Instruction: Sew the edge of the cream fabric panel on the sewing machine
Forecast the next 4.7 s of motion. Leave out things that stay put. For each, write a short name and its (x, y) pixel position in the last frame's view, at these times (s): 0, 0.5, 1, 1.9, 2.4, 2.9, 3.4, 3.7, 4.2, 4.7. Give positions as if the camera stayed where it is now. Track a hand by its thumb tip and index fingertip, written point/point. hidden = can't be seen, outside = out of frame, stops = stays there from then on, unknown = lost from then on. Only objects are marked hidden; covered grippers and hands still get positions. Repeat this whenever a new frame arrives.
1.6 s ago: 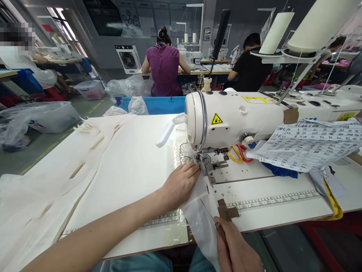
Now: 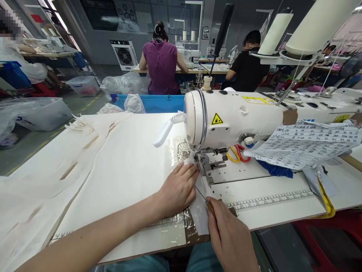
cream fabric panel: (200, 200) (191, 189) (195, 191) (183, 166) (181, 160) (181, 154) (180, 148) stops
wooden-handled awl: (209, 205) (204, 194) (214, 210) (234, 208) (235, 207) (228, 202) (201, 196) (200, 194) (231, 228) (270, 271)
left hand: (195, 186)/(201, 172) (191, 174)/(196, 163) (197, 185)/(200, 171) (198, 190)/(200, 175) (199, 193)/(200, 177) (198, 183)/(199, 169) (194, 179)/(196, 168) (194, 178)/(196, 169) (187, 170)/(194, 163) (188, 167)/(193, 162)
right hand: (213, 212)/(205, 199) (208, 197)/(201, 192) (215, 218)/(211, 204) (229, 210)/(225, 203) (228, 212)/(226, 202) (225, 205)/(226, 192) (199, 193)/(194, 186) (198, 192)/(195, 184) (200, 197)/(195, 184) outside/(261, 257)

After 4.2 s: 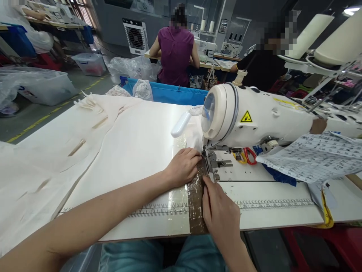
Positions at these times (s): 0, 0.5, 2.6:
cream fabric panel: (193, 139) (194, 139) (181, 143)
cream fabric panel: (84, 153) (84, 153) (123, 170)
wooden-handled awl: (233, 225) (265, 268) hidden
left hand: (195, 164)/(202, 158) (197, 161)/(202, 158) (132, 201)/(137, 200)
right hand: (208, 192)/(203, 178) outside/(258, 254) (170, 208)/(173, 187)

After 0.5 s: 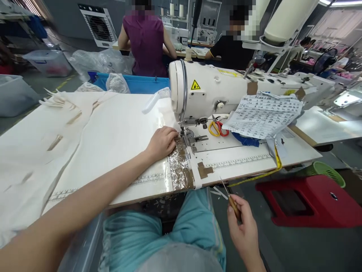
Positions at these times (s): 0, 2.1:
cream fabric panel: (167, 117) (154, 120)
cream fabric panel: (63, 150) (108, 158)
left hand: (174, 138)/(179, 135) (119, 176)/(124, 175)
right hand: (230, 205)/(228, 196) (149, 170)/(155, 161)

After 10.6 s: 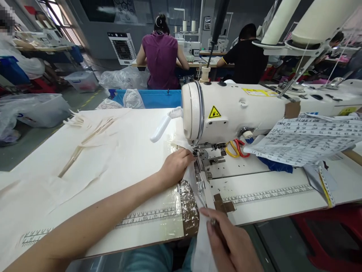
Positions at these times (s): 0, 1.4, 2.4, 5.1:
cream fabric panel: (198, 200) (193, 176) (194, 179) (214, 225)
wooden-handled awl: (214, 224) (205, 177) (204, 175) hidden
left hand: (192, 159)/(194, 162) (193, 159)/(194, 161) (195, 158)/(193, 160) (188, 170)/(198, 163)
right hand: (209, 224)/(198, 211) (207, 178)/(203, 172) (208, 178)/(203, 173) unknown

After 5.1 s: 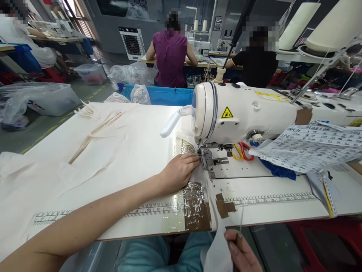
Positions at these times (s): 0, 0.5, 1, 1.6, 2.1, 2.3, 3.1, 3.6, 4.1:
cream fabric panel: (215, 223) (207, 223) (206, 215) (203, 206) (200, 196) (198, 193) (192, 202) (197, 182) (196, 181)
wooden-handled awl: hidden hidden (228, 223) (220, 204) (215, 193) (213, 191) (202, 201) (209, 177) (208, 177)
left hand: (192, 167)/(201, 162) (192, 168)/(201, 162) (193, 163)/(201, 163) (191, 162)/(200, 159) (191, 165)/(200, 161) (192, 166)/(199, 158) (197, 156)/(196, 159) stops

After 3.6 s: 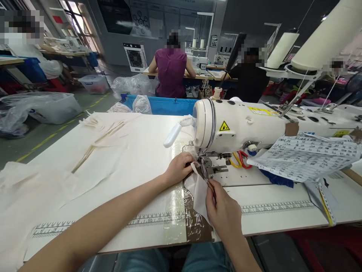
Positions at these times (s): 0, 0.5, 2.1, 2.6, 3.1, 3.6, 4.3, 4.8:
cream fabric panel: (198, 190) (197, 189) (202, 216) (204, 213) (205, 213) (204, 206) (197, 193) (200, 195)
wooden-handled awl: (210, 186) (209, 185) hidden (221, 226) (218, 214) (214, 212) (207, 194) (211, 208)
left hand: (197, 163)/(196, 167) (196, 163)/(196, 167) (197, 176)/(202, 172) (196, 181)/(202, 170) (198, 185)/(202, 171) (200, 190)/(205, 176) (195, 177)/(200, 168) (200, 186)/(203, 174)

